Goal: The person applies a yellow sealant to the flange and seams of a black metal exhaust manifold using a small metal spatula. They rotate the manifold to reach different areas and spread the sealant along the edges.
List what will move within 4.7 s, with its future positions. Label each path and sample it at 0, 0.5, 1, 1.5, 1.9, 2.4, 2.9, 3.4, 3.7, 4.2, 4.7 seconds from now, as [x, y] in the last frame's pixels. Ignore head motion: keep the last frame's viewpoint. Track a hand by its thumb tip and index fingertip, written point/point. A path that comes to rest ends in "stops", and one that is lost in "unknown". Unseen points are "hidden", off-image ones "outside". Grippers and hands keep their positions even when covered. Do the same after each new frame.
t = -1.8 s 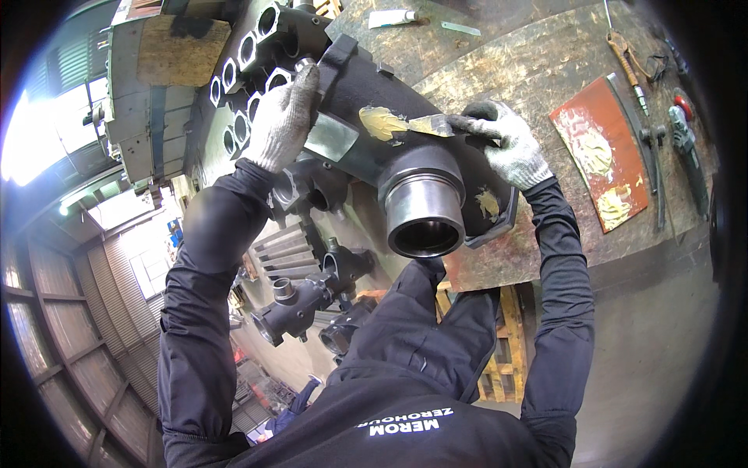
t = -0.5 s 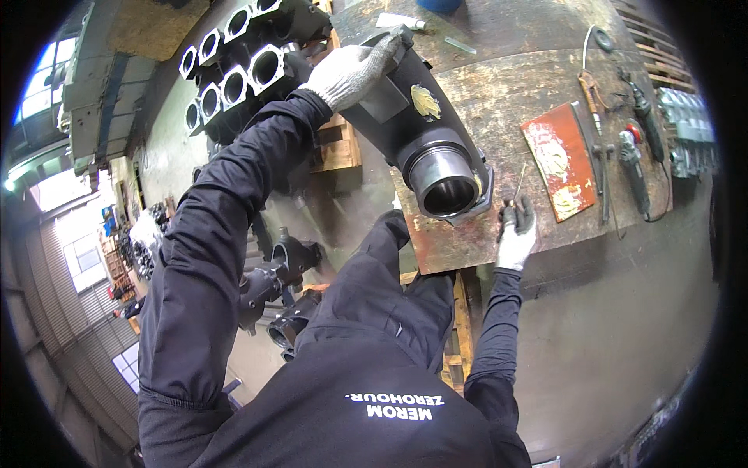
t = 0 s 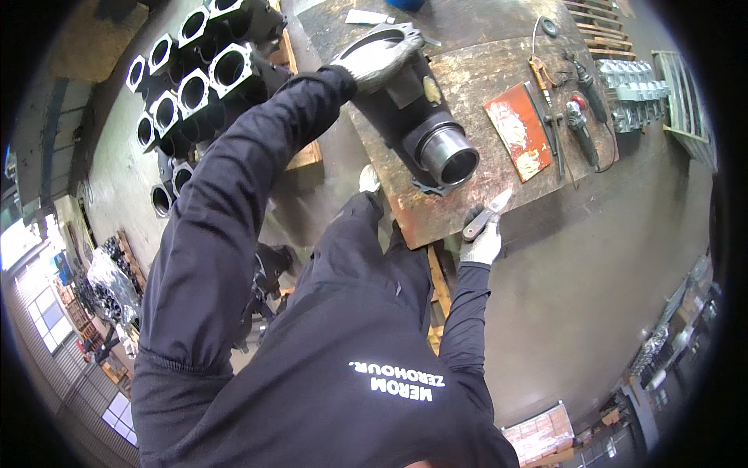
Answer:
black cast metal manifold: [403, 111] [402, 113] [409, 112] [406, 122] [396, 137] [399, 149] [382, 162] [372, 161] [375, 160] [397, 157] [415, 159]
small metal spatula: [486, 215] [490, 236] [483, 202] [464, 182] [462, 195] [488, 194] [520, 192] [517, 195] [508, 187] [496, 184] [451, 175]
left hand: [413, 47]/[413, 40] [366, 38]/[376, 60] [402, 33]/[392, 25] [378, 36]/[345, 47] [351, 96]/[330, 93] [348, 117]/[330, 123] [313, 145]/[298, 146] [301, 141]/[282, 146] [307, 139]/[282, 139] [338, 143]/[325, 141] [373, 150]/[352, 149]
right hand: [495, 215]/[486, 208] [488, 229]/[484, 230] [476, 200]/[472, 199] [455, 180]/[450, 184] [457, 194]/[447, 192] [485, 193]/[496, 194] [515, 198]/[520, 191] [510, 200]/[516, 195] [503, 193]/[507, 189] [504, 188]/[494, 179] [457, 193]/[456, 175]

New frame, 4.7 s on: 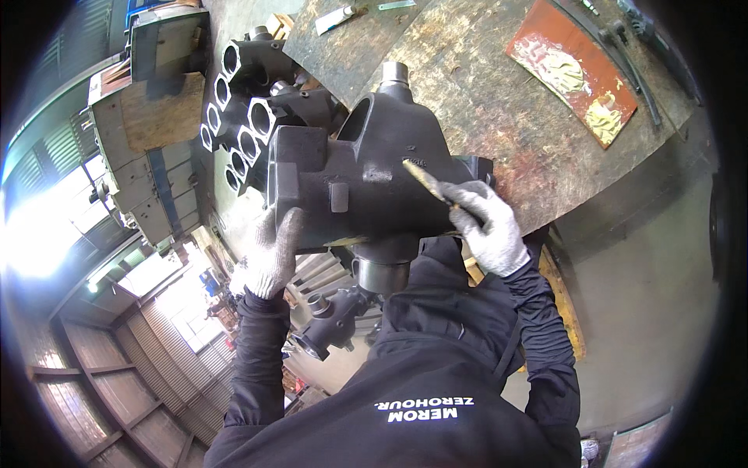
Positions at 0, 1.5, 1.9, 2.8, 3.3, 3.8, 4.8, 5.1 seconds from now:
small metal spatula: [437, 190] [406, 198] [403, 202] [412, 201] [391, 212] [411, 203] [415, 199] [404, 199]
right hand: [452, 212]/[445, 187] [421, 223]/[409, 197] [416, 229]/[405, 202] [420, 226]/[414, 199] [402, 238]/[397, 211] [417, 227]/[414, 201] [417, 224]/[415, 196] [409, 225]/[404, 195]

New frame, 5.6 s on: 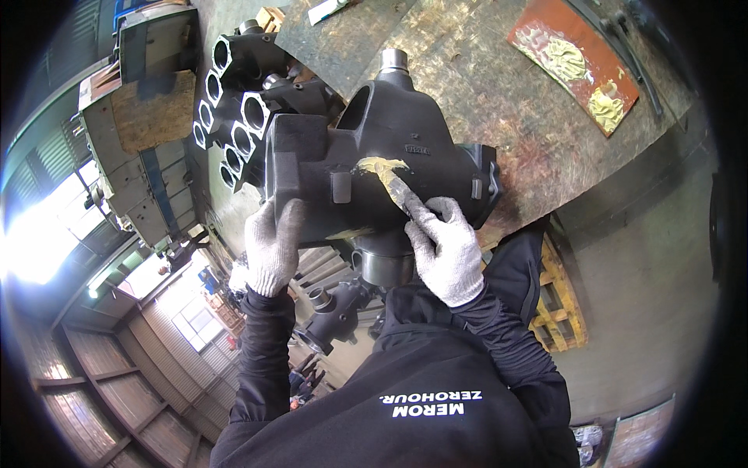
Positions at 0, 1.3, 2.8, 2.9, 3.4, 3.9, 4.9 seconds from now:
black cast metal manifold: [380, 175] [385, 176] [364, 179] [360, 180] [353, 188] [352, 186] [354, 181]
small metal spatula: [408, 200] [567, 179] [553, 161] [527, 173] [488, 185] [485, 181] [476, 154]
left hand: [298, 203]/[301, 196] [283, 205]/[288, 198] [248, 210]/[256, 210] [244, 213]/[248, 205] [244, 223]/[241, 212] [237, 220]/[241, 214] [228, 204]/[231, 208]
right hand: [415, 227]/[410, 195] [564, 199]/[571, 179] [555, 179]/[548, 169] [535, 192]/[532, 174] [504, 199]/[491, 182] [511, 193]/[493, 179] [501, 147]/[478, 134]

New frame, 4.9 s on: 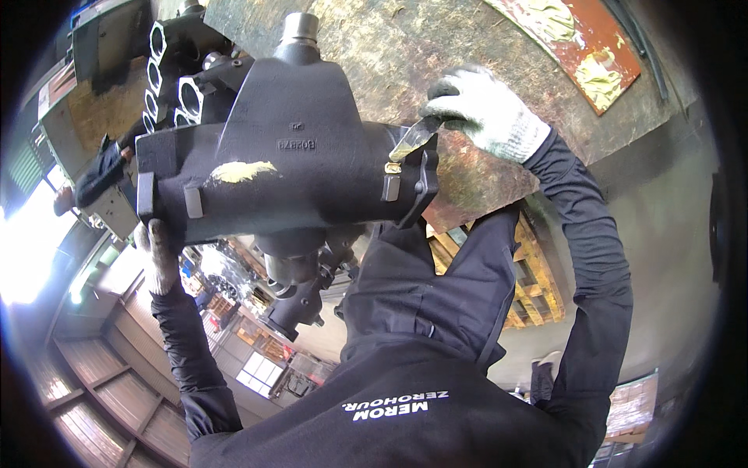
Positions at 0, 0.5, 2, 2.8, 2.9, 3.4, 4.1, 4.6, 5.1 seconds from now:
black cast metal manifold: [283, 170] [280, 155] [277, 159] [278, 158] [278, 158] [278, 158] [279, 157] [284, 155] [284, 153]
small metal spatula: [423, 131] [395, 134] [363, 140] [411, 135] [411, 139] [381, 135] [412, 136] [429, 172] [430, 183]
left hand: [147, 218]/[155, 218] [140, 191]/[155, 205] [142, 199]/[152, 203] [139, 193]/[153, 206] [137, 193]/[152, 205] [142, 194]/[153, 204] [140, 195]/[155, 203] [142, 191]/[159, 206] [146, 189]/[163, 188]
right hand: [456, 121]/[424, 106] [419, 113]/[386, 114] [365, 107]/[336, 121] [451, 114]/[406, 112] [450, 115]/[405, 115] [399, 116]/[369, 113] [446, 142]/[425, 117] [447, 192]/[445, 168] [442, 203]/[443, 176]

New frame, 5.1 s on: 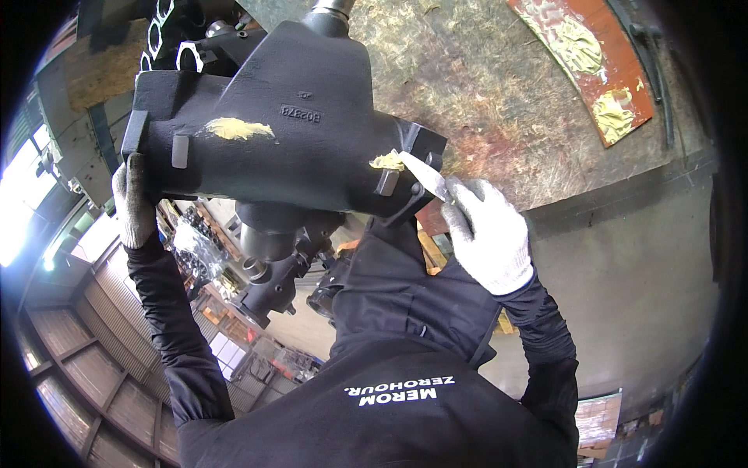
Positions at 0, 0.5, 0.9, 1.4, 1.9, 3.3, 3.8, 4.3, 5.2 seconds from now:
black cast metal manifold: [285, 133] [266, 139] [259, 139] [261, 139] [272, 134] [210, 189] [252, 150] stops
small metal spatula: [439, 187] [409, 165] [270, 128] [270, 118] [266, 113] [600, 168] [291, 112] [272, 108] [269, 112]
left hand: [132, 155]/[149, 156] [150, 153]/[166, 141] [159, 154]/[173, 143] [154, 150]/[170, 141] [162, 156]/[174, 143] [150, 157]/[169, 122] [164, 156]/[173, 147] stops
right hand: [449, 209]/[454, 182] [431, 202]/[436, 168] [304, 164]/[268, 128] [322, 142]/[282, 121] [321, 132]/[281, 113] [612, 154]/[599, 135] [350, 147]/[303, 115] [332, 131]/[282, 108] [322, 135]/[285, 113]

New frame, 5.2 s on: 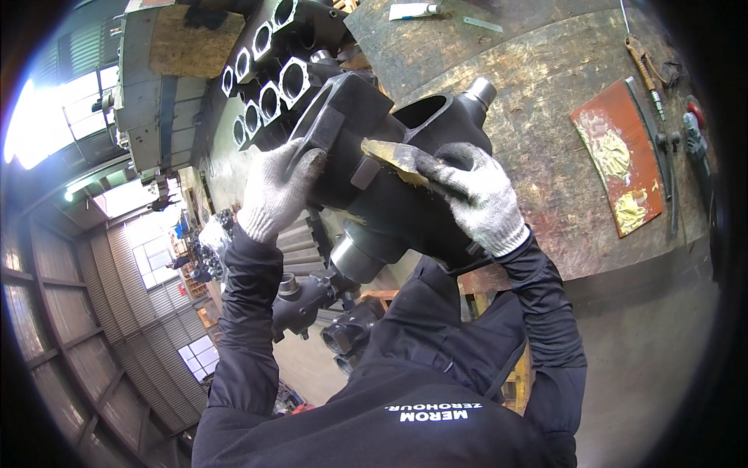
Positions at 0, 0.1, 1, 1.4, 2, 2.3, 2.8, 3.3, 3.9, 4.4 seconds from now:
small metal spatula: [411, 159] [415, 164] [404, 147] [416, 155] [401, 178] [410, 175] [406, 162] [395, 178] [399, 166] [396, 153]
right hand: [442, 188]/[425, 165] [445, 193]/[428, 171] [447, 162]/[420, 144] [439, 182]/[425, 158] [424, 212]/[411, 184] [431, 206]/[419, 180] [440, 186]/[420, 164] [416, 218]/[404, 186] [414, 204]/[407, 173] [432, 178]/[415, 157]

